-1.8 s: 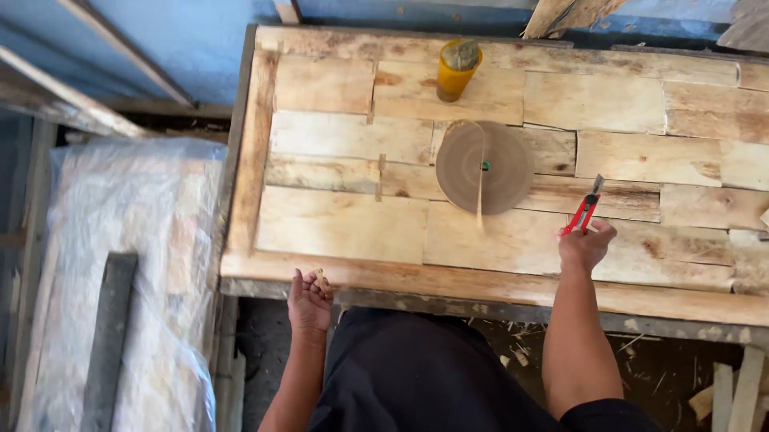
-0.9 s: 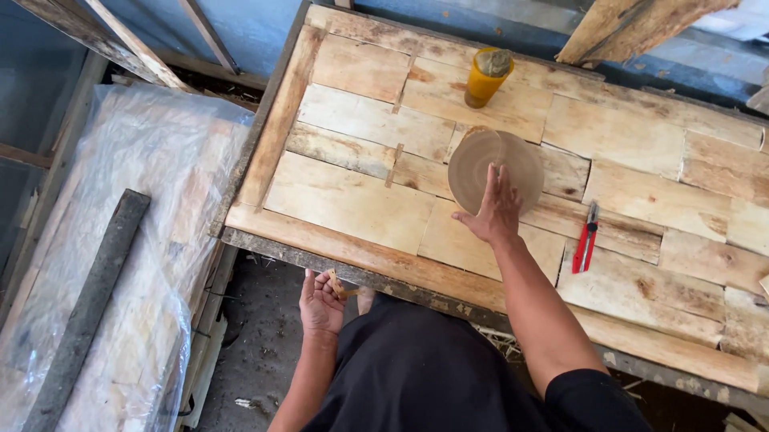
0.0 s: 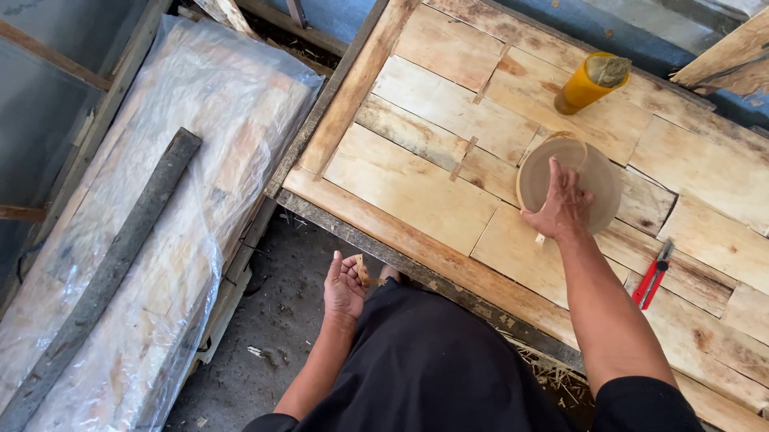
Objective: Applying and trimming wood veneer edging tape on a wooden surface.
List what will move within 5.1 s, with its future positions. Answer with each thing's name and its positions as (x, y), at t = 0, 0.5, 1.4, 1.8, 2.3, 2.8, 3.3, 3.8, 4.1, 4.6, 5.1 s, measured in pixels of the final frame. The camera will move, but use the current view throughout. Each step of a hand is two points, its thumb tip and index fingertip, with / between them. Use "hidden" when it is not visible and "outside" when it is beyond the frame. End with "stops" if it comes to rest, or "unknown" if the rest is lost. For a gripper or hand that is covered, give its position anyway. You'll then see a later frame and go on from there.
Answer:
roll of brown tape: (570, 186) (521, 159) (442, 147) stops
short strip of brown tape: (362, 270) (362, 261) (395, 235) (478, 242) (505, 255) (483, 229) (469, 218) (481, 220) (522, 216) (620, 233) (588, 258)
left hand: (334, 253)/(356, 258) (337, 245)/(358, 251) (385, 222)/(394, 231) (470, 213)/(483, 234) (508, 234)/(512, 250) (459, 203)/(477, 208) (436, 199)/(459, 200) (440, 205)/(459, 199) (496, 226)/(497, 198) (452, 243)/(449, 238) (501, 295)/(499, 277)
right hand: (522, 216)/(555, 158) (478, 195)/(513, 131) (444, 200)/(443, 185) (514, 232)/(508, 227) (514, 251)/(517, 247) (525, 239)/(532, 212) (493, 238)/(483, 234) (501, 239)/(497, 241) (551, 232)/(553, 238) (622, 230)/(630, 232) (592, 262)/(595, 260)

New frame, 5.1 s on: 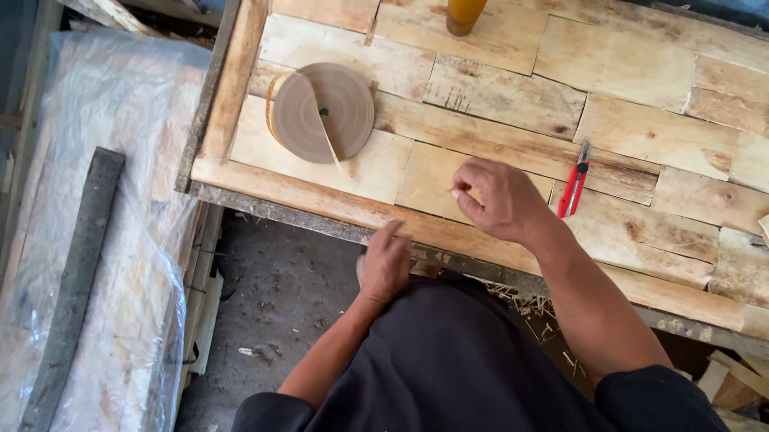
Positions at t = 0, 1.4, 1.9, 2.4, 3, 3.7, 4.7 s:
short strip of brown tape: (454, 191) (398, 205) (398, 203) (395, 204) (395, 200) (394, 203) (391, 206)
left hand: (417, 248)/(413, 231) (395, 211)/(388, 217) (393, 211)/(387, 215) (393, 210)/(385, 215) (389, 211)/(386, 220) (394, 207)/(382, 220) (401, 244)/(393, 249)
right hand: (458, 194)/(462, 191) (402, 201)/(404, 193) (399, 199)/(405, 192) (403, 202)/(415, 198) (395, 192)/(412, 189) (392, 211)/(413, 192) (384, 222)/(413, 186)

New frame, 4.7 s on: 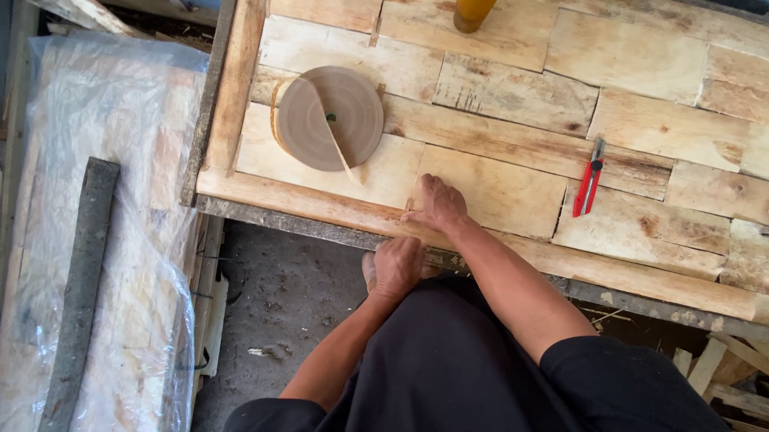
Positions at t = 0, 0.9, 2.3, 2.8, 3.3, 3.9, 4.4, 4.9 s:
short strip of brown tape: (408, 206) (417, 218) (438, 167) (433, 153) (433, 151) (435, 147) (433, 149) (432, 155)
left hand: (424, 245)/(416, 251) (418, 222)/(418, 224) (439, 177)/(437, 185) (433, 154)/(434, 169) (433, 154)/(436, 168) (434, 155)/(436, 169) (434, 156)/(435, 170) (433, 165)/(432, 171)
right hand: (402, 223)/(429, 184) (430, 203)/(420, 207) (445, 159)/(448, 159) (434, 145)/(439, 143) (434, 144)/(439, 143) (435, 138)/(453, 124) (432, 143)/(449, 129) (431, 158)/(449, 131)

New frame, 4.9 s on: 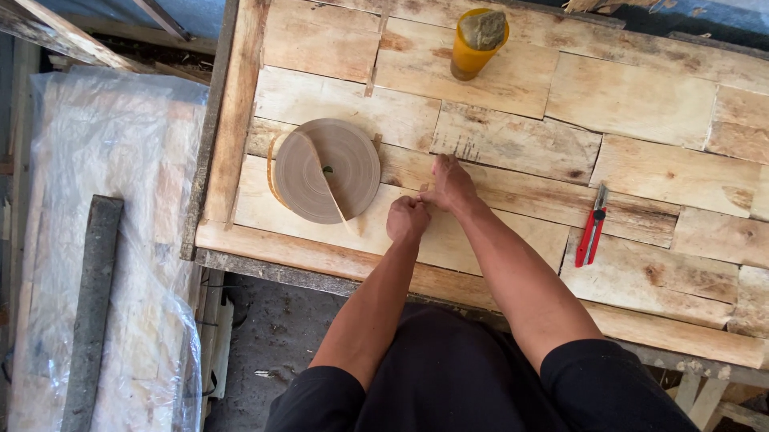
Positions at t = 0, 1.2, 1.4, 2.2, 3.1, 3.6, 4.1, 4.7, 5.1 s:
short strip of brown tape: (421, 194) (390, 253) (408, 256) (424, 246) (439, 210) (438, 171) (437, 157) (434, 156) (432, 152)
left hand: (422, 204)/(421, 210) (391, 247)/(393, 244) (404, 239)/(405, 235) (426, 247)/(423, 240) (441, 220)/(429, 202) (438, 176)/(439, 183) (435, 164)/(439, 173) (431, 160)/(436, 173) (429, 164)/(432, 176)
right hand: (420, 198)/(438, 171) (431, 206)/(429, 206) (423, 221)/(421, 223) (428, 244)/(434, 236) (451, 205)/(456, 204) (442, 165)/(447, 164) (437, 152)/(445, 149) (432, 151)/(442, 148) (435, 141)/(451, 136)

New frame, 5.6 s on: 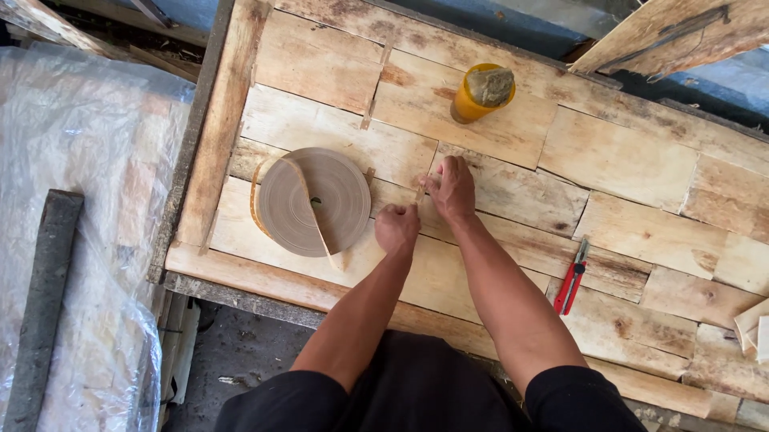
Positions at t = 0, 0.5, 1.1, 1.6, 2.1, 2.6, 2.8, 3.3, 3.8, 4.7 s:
red utility knife: (571, 278) (571, 278) (571, 278) (569, 272) (569, 273) (442, 202) (440, 205) (438, 204) (451, 200) (512, 245)
left hand: (414, 204)/(409, 215) (319, 280)/(294, 269) (331, 292)/(272, 283) (404, 317)/(399, 277) (417, 308)/(411, 277) (415, 305)/(412, 274) (415, 305)/(412, 274) (414, 305)/(412, 272) (417, 307)/(413, 277) (280, 261)/(234, 256)
right hand: (420, 180)/(442, 170) (414, 196)/(438, 177) (464, 224)/(478, 206) (552, 292)/(576, 295) (533, 267)/(537, 262) (421, 212)/(424, 212) (422, 217)/(428, 215) (420, 217)/(427, 215) (435, 201)/(435, 199) (475, 221)/(474, 218)

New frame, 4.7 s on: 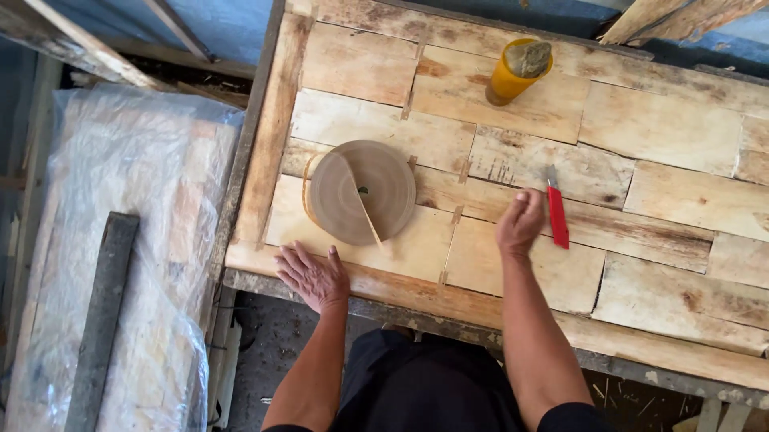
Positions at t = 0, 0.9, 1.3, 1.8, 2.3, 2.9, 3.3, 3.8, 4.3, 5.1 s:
right hand: (523, 193)/(522, 191) (477, 171)/(468, 183) (475, 174)/(469, 184) (456, 252)/(443, 258) (448, 260)/(441, 265) (466, 230)/(454, 246) (454, 239)/(443, 252) (491, 160)/(477, 174) (486, 151)/(476, 168) (478, 123)/(470, 135)

